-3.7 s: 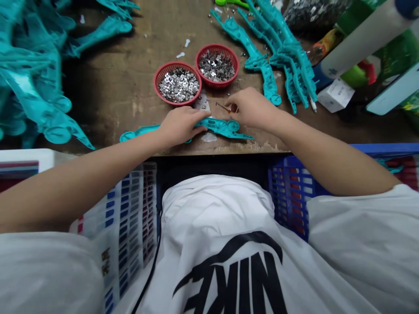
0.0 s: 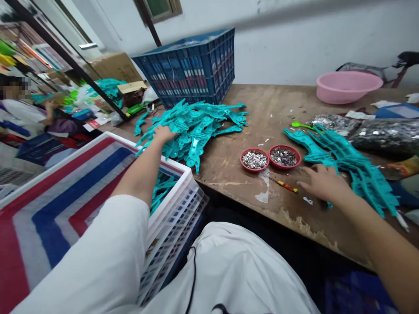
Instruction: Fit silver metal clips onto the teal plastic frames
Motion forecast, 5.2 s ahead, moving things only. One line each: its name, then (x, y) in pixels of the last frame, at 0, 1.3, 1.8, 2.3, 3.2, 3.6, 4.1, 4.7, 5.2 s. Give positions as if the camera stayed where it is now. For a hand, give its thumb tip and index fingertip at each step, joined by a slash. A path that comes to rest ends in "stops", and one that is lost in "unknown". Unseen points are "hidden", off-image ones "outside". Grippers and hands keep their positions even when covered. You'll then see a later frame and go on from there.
teal plastic frame: (164, 133) (253, 194) (249, 190) stops
left hand: (189, 129)/(183, 127) (244, 188)/(243, 191) (257, 193)/(253, 199) (254, 169)/(254, 172) (250, 163)/(250, 165) (252, 164)/(252, 166) (252, 163)/(253, 166) (252, 163)/(254, 164) (252, 162)/(253, 162)
right hand: (294, 181)/(294, 173) (289, 162)/(283, 160) (282, 158)/(281, 160) (289, 161)/(292, 164) (280, 188)/(273, 188) (275, 194)/(268, 197) (277, 193)/(271, 196) (280, 195)/(276, 195) (275, 201)/(273, 202)

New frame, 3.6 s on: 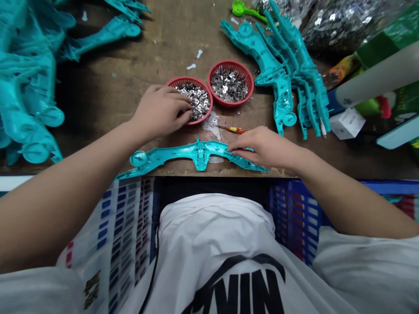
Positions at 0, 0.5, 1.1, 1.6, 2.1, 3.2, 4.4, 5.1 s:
small red and yellow screwdriver: (232, 129) (232, 129) (232, 129) (232, 129) (232, 129) (232, 129) (232, 131) (232, 148)
left hand: (189, 111)/(191, 112) (189, 109)/(193, 111) (189, 109)/(192, 108) (188, 106)/(190, 104) (215, 115)/(206, 102) (213, 160)/(221, 153) (212, 153)/(216, 153) (212, 151)/(214, 143)
right hand: (231, 151)/(224, 156) (234, 149)/(226, 153) (237, 144)/(232, 146) (231, 152)/(230, 155) (235, 150)/(230, 152) (229, 142)/(223, 144) (239, 134)/(236, 135) (240, 152)/(232, 149)

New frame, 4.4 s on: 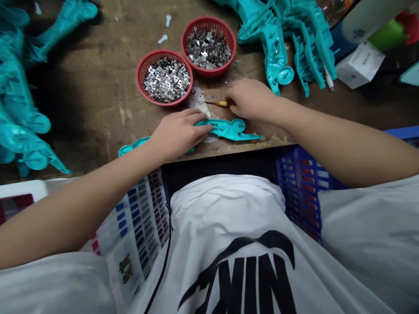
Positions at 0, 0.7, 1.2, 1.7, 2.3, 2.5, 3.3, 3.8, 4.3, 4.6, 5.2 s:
teal plastic frame: (193, 132) (192, 134) (191, 135) (191, 134) (192, 134) (192, 133) (191, 133) (193, 131) (194, 130) (192, 133) outside
small red and yellow screwdriver: (221, 104) (223, 122) (225, 124) (228, 126) (219, 115) (219, 113) (228, 102) (216, 116) stops
left hand: (205, 133)/(211, 133) (204, 130)/(206, 122) (205, 132)/(209, 129) (206, 132)/(210, 123) (207, 133)/(210, 128) (207, 132)/(211, 128) (203, 132)/(215, 130) (201, 131)/(206, 121) (201, 133)/(207, 129) (200, 133)/(207, 126) (205, 119)/(200, 126)
right hand: (231, 108)/(228, 109) (234, 127)/(226, 125) unknown

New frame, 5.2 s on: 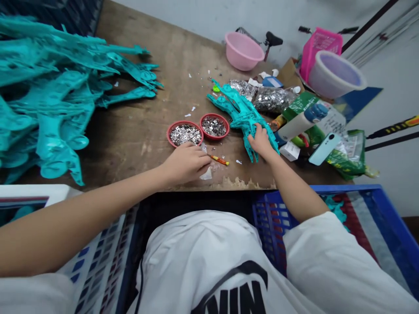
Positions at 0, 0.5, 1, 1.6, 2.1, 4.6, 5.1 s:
left hand: (208, 163)/(203, 167) (205, 164)/(199, 169) (204, 166)/(197, 171) (203, 171)/(199, 175) unknown
right hand: (250, 137)/(254, 125) (246, 137)/(252, 125) (245, 145)/(253, 125) (244, 145)/(250, 126) (242, 139)/(253, 122) (243, 148)/(243, 147) unknown

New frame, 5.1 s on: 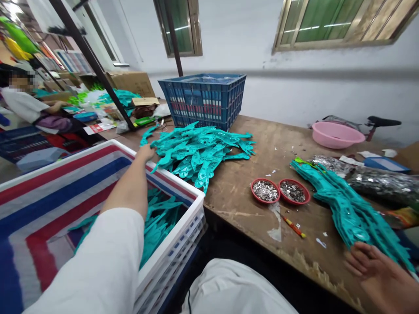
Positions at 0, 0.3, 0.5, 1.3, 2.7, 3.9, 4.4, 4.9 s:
teal plastic frame: hidden (156, 109) (178, 100) (269, 232) (266, 223) stops

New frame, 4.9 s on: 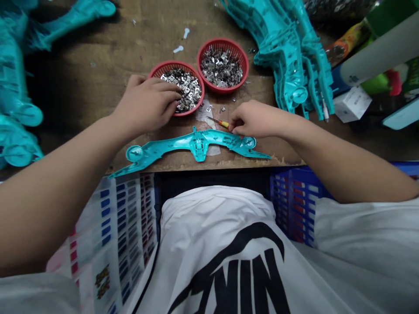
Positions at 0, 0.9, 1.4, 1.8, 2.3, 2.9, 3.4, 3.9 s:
small red and yellow screwdriver: (223, 124) (223, 124) (223, 124) (223, 124) (223, 124) (231, 128) (219, 121) hidden
left hand: (187, 103)/(189, 103) (182, 104)/(193, 99) (177, 98)/(185, 94) (177, 92)/(181, 84) (193, 95)/(176, 85) (218, 139)/(217, 132) (210, 153)/(219, 149) (205, 140)/(204, 142)
right hand: (229, 135)/(232, 133) (228, 136)/(231, 130) (221, 144)/(230, 136) (231, 137)/(226, 139) (231, 141)/(228, 139) (219, 128)/(214, 130) (222, 137)/(220, 140) unknown

